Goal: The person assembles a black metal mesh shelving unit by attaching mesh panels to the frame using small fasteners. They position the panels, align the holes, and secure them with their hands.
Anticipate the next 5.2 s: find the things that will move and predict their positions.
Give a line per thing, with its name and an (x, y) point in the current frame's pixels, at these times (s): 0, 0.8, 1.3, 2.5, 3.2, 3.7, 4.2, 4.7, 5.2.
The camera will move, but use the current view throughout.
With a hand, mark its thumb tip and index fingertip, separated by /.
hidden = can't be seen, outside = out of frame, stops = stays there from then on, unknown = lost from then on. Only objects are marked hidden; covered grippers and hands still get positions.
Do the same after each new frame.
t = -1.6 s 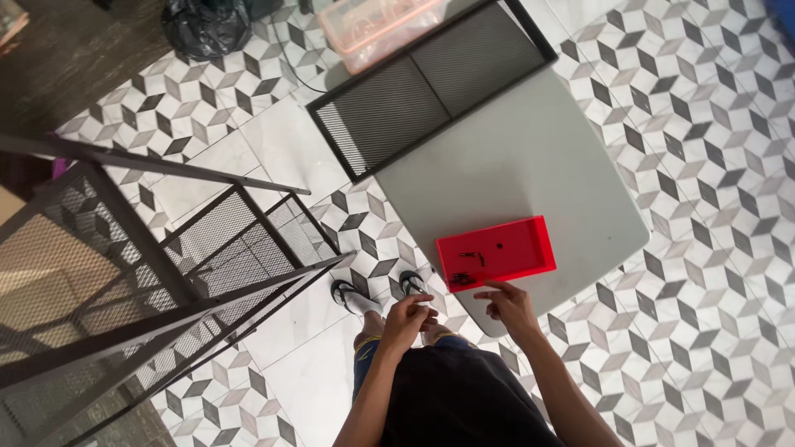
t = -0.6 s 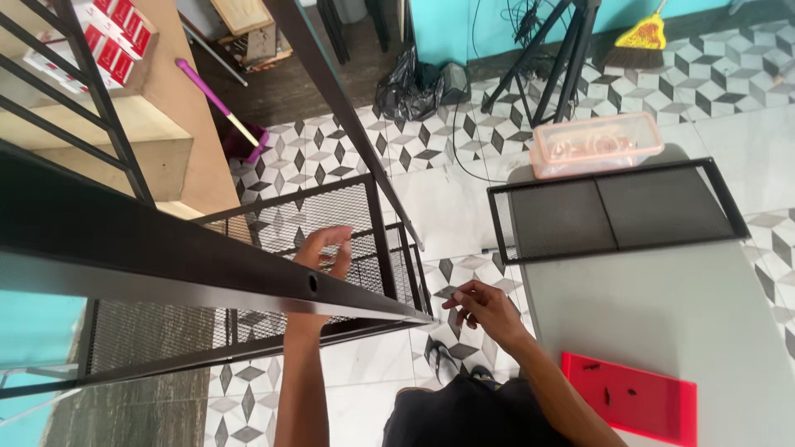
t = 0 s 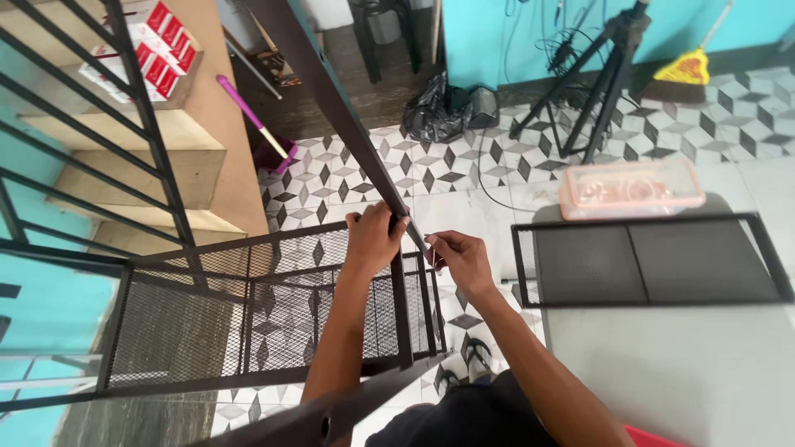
black metal mesh shelving unit: (255, 308) (261, 289) (265, 286) (265, 281) (260, 284) stops
silver hex key: (432, 255) (415, 220) (414, 219) (417, 205) (421, 222) (415, 206) (420, 215) (414, 205) (420, 213)
small black screw: (425, 241) (408, 216) (409, 214) (410, 214) (412, 220) (407, 208) stops
right hand: (433, 240)/(426, 241) (415, 214)/(410, 221) (415, 227)/(411, 223) (417, 186)/(410, 183) (422, 229)/(420, 222) (421, 195)/(413, 187) (423, 223)/(419, 215) (423, 204)/(420, 196) (423, 218)/(419, 208)

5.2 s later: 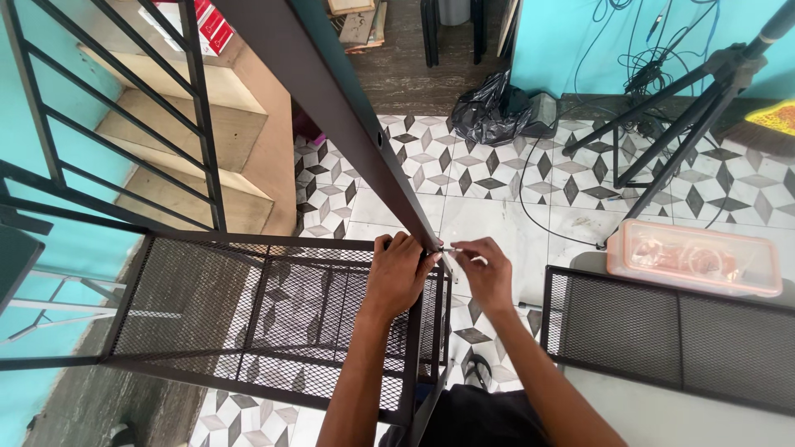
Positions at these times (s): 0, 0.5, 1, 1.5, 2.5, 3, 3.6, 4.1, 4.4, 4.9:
right hand: (456, 255)/(454, 244) (460, 229)/(454, 227) (451, 259)/(452, 246) (457, 238)/(454, 226) (465, 236)/(460, 226) (466, 265)/(457, 244) (464, 261)/(459, 251) (466, 251)/(450, 256) (465, 264)/(454, 261) (465, 269)/(463, 253)

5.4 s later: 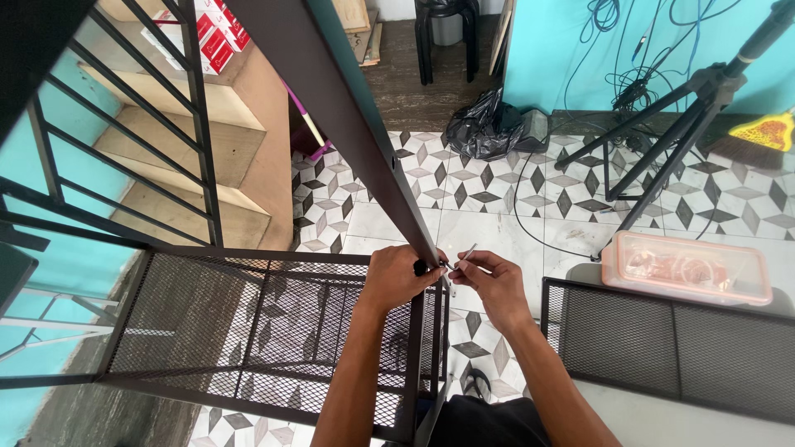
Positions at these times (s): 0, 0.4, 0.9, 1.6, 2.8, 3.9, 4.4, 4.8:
right hand: (464, 263)/(459, 259) (462, 260)/(454, 254) (459, 258)/(452, 250) (454, 279)/(447, 274) (467, 238)/(456, 239) (457, 268)/(451, 254) (454, 267)/(450, 254) (449, 269)/(447, 254)

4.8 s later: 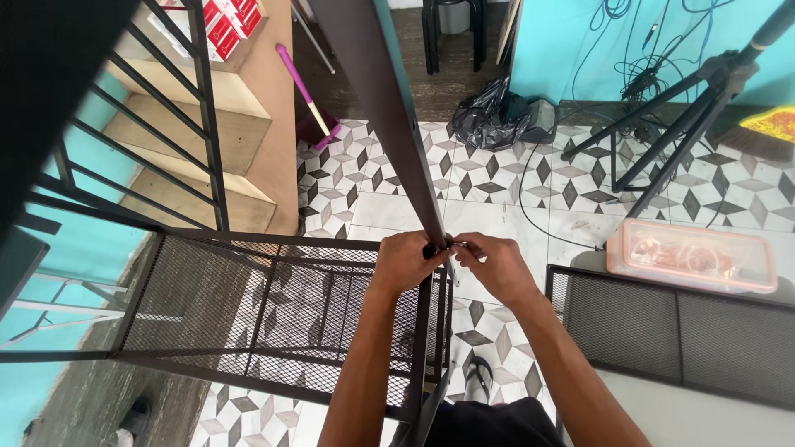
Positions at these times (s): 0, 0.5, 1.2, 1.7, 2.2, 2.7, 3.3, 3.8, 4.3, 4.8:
black metal mesh shelving unit: (267, 310) (265, 323) (282, 353) (332, 354) (334, 379) (300, 360) (260, 341) (273, 334) (313, 307) (337, 290)
silver hex key: (460, 246) (500, 290) outside outside outside hidden hidden hidden hidden hidden
left hand: (454, 251)/(446, 245) (453, 258)/(449, 252) (463, 283)/(460, 275) (458, 290)/(451, 280) (453, 322)/(455, 286) (415, 379)/(416, 348) (156, 356)/(100, 350) (131, 337)/(123, 333) (199, 384)/(194, 377) outside/(259, 422)
right hand: (457, 252)/(455, 237) (501, 273)/(496, 268) outside outside outside outside (438, 430)/(446, 425) (476, 427)/(478, 418) (539, 303)/(552, 292) (484, 266)/(506, 248)

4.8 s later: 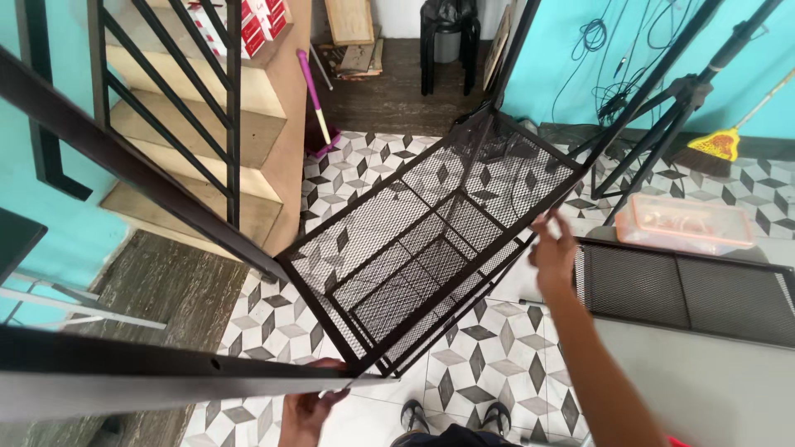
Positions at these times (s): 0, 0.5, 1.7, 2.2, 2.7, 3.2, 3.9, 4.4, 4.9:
black metal mesh shelving unit: (435, 221) (435, 232) (404, 219) (394, 223) (379, 238) (386, 221) (352, 210) stops
silver hex key: hidden hidden hidden hidden hidden hidden (508, 294) (493, 287) (493, 284)
small black screw: hidden hidden hidden hidden hidden hidden (510, 283) (492, 271) (496, 268)
left hand: (339, 392)/(335, 365) (259, 250)/(266, 244) (389, 336)/(372, 341) (390, 342)/(378, 368) (446, 367)/(428, 379) (460, 291)/(459, 283) (499, 268)/(501, 260) (487, 274)/(478, 265) (496, 272)/(493, 261)
right hand: (540, 220)/(553, 210) (425, 314)/(474, 286) (501, 229)/(491, 224) (505, 316)/(512, 305) (505, 275)/(509, 262) (545, 305)/(537, 298) (515, 295)/(511, 286) (500, 276)/(497, 271) (504, 273)/(498, 273)

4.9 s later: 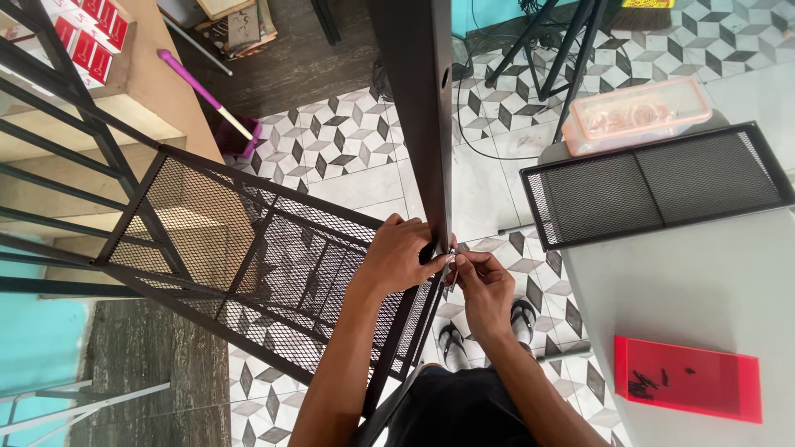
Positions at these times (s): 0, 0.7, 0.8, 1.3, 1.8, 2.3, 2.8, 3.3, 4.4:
silver hex key: (455, 272) (454, 270) (453, 267) (455, 268) (453, 267) (466, 241) (464, 240) (457, 263) (466, 252)
right hand: (462, 257)/(456, 256) (459, 260)/(456, 256) (455, 272)/(456, 256) (450, 278)/(451, 277) (452, 275)/(454, 277) (471, 235)/(472, 220) (474, 222)/(467, 223) (452, 279)/(450, 279) (480, 249)/(458, 255)

